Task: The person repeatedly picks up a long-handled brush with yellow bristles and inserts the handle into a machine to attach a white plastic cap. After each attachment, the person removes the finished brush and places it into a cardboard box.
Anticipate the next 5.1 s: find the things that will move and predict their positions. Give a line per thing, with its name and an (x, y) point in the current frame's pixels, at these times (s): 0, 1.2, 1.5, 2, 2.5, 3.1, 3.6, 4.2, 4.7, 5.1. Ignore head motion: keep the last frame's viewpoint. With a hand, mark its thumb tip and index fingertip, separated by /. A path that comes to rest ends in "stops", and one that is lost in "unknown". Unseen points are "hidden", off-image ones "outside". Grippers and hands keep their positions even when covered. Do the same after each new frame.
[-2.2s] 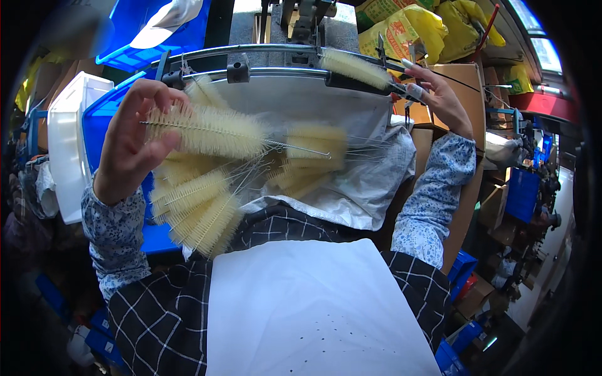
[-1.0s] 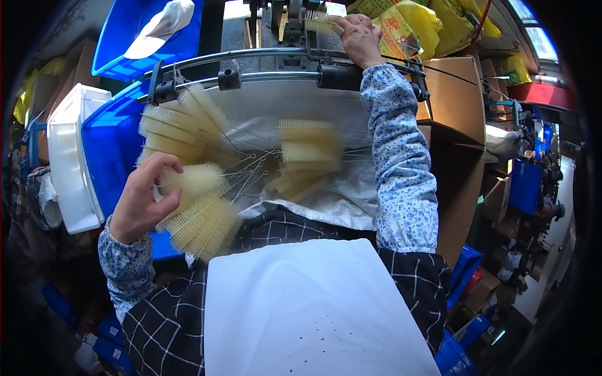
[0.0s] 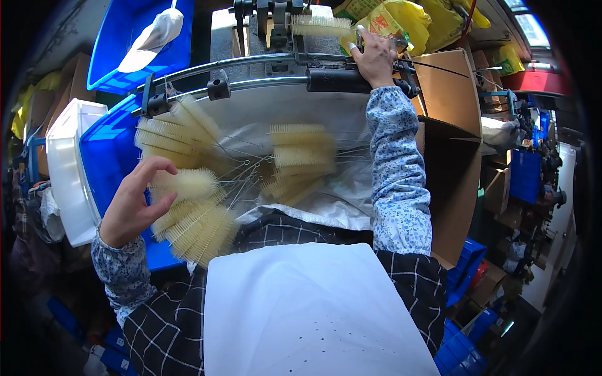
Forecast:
yellow bristle brush: (325, 27) (308, 25) (308, 26) (272, 22) (302, 24) (332, 28) (336, 35) (337, 34) (324, 66) (304, 118)
yellow bristle brush: (185, 185) hidden hidden hidden hidden (191, 179) (189, 182) (163, 205) (283, 161) (323, 39)
sliding machine carriage with black grip: (339, 80) (322, 70) (318, 68) (264, 69) (308, 69) (343, 86) stops
left hand: (166, 202)/(169, 171) (425, 88)/(409, 62) (424, 87)/(406, 63) (409, 79)/(389, 52) (420, 82)/(403, 57) (186, 188)/(188, 155) (181, 194)/(184, 171) (125, 220)/(122, 199) (258, 178)/(257, 157) (222, 255)/(216, 220)
right hand: (351, 45)/(362, 29) (342, 47)/(351, 33) (340, 46)/(347, 33) (309, 37)/(319, 23) (333, 43)/(339, 30) (374, 36)/(375, 29) (378, 48)/(376, 43) (378, 44)/(376, 41) (307, 173)/(292, 145) (342, 51)/(335, 38)

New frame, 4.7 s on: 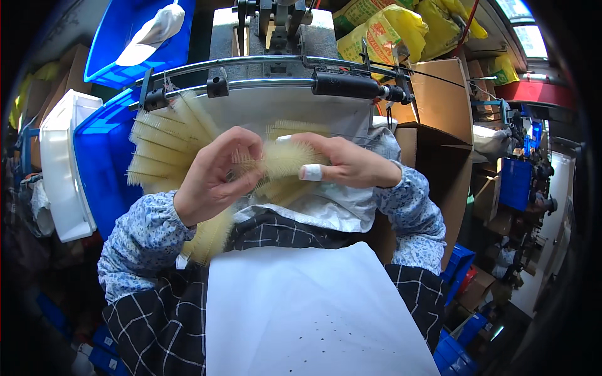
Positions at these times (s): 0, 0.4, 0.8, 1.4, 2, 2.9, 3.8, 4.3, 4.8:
yellow bristle brush: (323, 70) (306, 114) stops
yellow bristle brush: (282, 158) (324, 38) (320, 37) (325, 31) (318, 29) (270, 22) (358, 34) (304, 131) (304, 131)
yellow bristle brush: hidden (206, 224) (205, 221) (189, 204) (188, 204) (218, 210) (202, 176) (245, 182) (321, 37)
sliding machine carriage with black grip: (346, 86) (346, 86) (346, 86) (346, 86) (332, 83) (272, 77) (346, 84) stops
left hand: (256, 175)/(256, 151) (212, 259)/(207, 222) (204, 252)/(210, 223) (176, 227)/(170, 206) (168, 228)/(160, 207) (190, 236)/(185, 212) (150, 201)/(150, 179) (216, 203)/(212, 181) (186, 242)/(176, 218)
right hand: (308, 171)/(291, 142) (343, 51)/(336, 38) (336, 48)/(329, 36) (349, 41)/(345, 25) (348, 47)/(354, 34) (305, 39)/(312, 27) (398, 57)/(394, 51) (264, 175)/(250, 156) (340, 47)/(330, 32)

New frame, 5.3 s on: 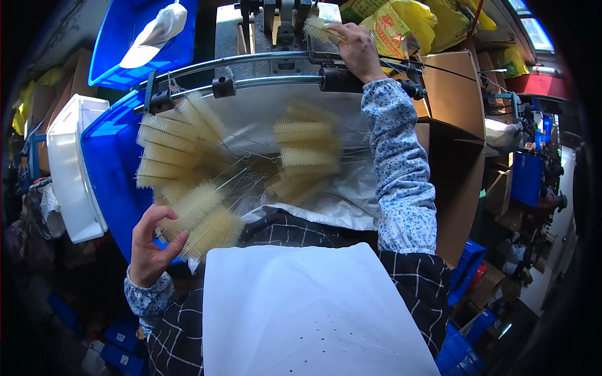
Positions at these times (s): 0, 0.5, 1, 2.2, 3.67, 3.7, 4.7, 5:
yellow bristle brush: (323, 30) (324, 23) (328, 24) (319, 23) (315, 141) stops
yellow bristle brush: (191, 210) (181, 202) (180, 199) (182, 204) (332, 30) (332, 30) (329, 23) (331, 23)
left hand: (184, 235)/(173, 215) (168, 236)/(150, 220) (165, 233)/(147, 215) (159, 237)/(139, 215) (209, 256)/(199, 223) (207, 255)/(199, 224) (180, 262)/(166, 237) (184, 263)/(172, 237)
right hand: (341, 39)/(329, 27) (341, 29)/(333, 15) (358, 41)/(364, 28) (352, 39)/(356, 27) (348, 37)/(349, 31) (349, 38)/(349, 31) (351, 31)/(339, 22) (353, 28)/(342, 20)

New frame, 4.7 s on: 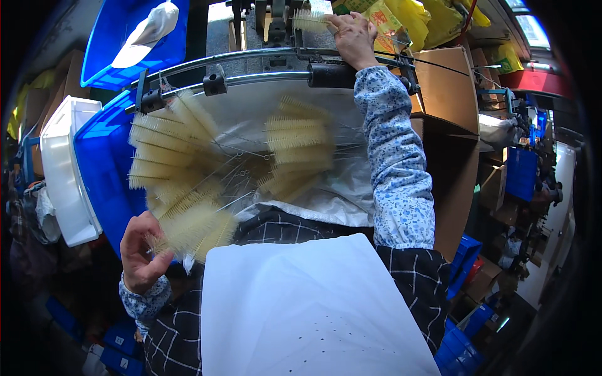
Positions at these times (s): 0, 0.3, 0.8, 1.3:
yellow bristle brush: (314, 22) (317, 21) (327, 22) (312, 21)
yellow bristle brush: (190, 228) (196, 227) (193, 224) (182, 205)
left hand: (169, 256)/(157, 233) (174, 257)/(162, 232) (175, 252)/(164, 227) (176, 216)/(170, 175)
right hand: (337, 29)/(325, 20) (339, 26)/(328, 18) (354, 41)/(365, 26) (345, 38)/(351, 25)

